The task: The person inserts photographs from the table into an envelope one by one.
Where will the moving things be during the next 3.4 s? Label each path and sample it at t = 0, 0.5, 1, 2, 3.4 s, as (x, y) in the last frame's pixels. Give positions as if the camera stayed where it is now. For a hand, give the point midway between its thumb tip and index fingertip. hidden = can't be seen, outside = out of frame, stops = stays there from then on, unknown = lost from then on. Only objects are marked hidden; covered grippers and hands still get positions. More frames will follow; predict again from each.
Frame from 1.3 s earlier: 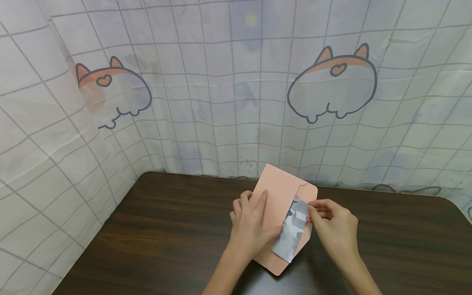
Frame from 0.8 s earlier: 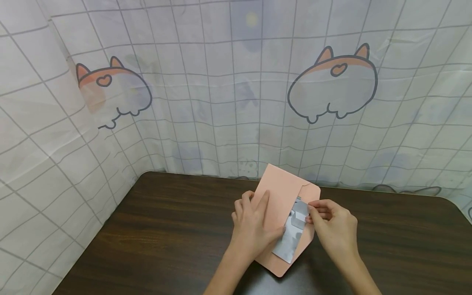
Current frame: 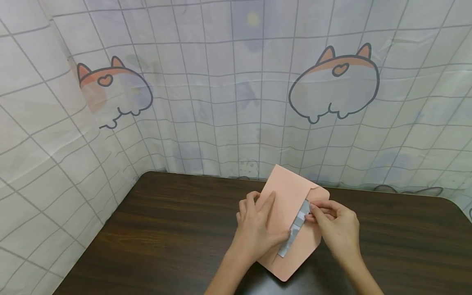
pink envelope: (291, 218) (294, 219) (295, 219) (288, 225) (280, 245)
gray and white photograph: (296, 227) (297, 228) (299, 228) (293, 230) (287, 247)
left hand: (278, 209) (281, 210) (282, 211) (278, 213) (274, 227)
right hand: (307, 201) (308, 200) (308, 199) (304, 205) (303, 221)

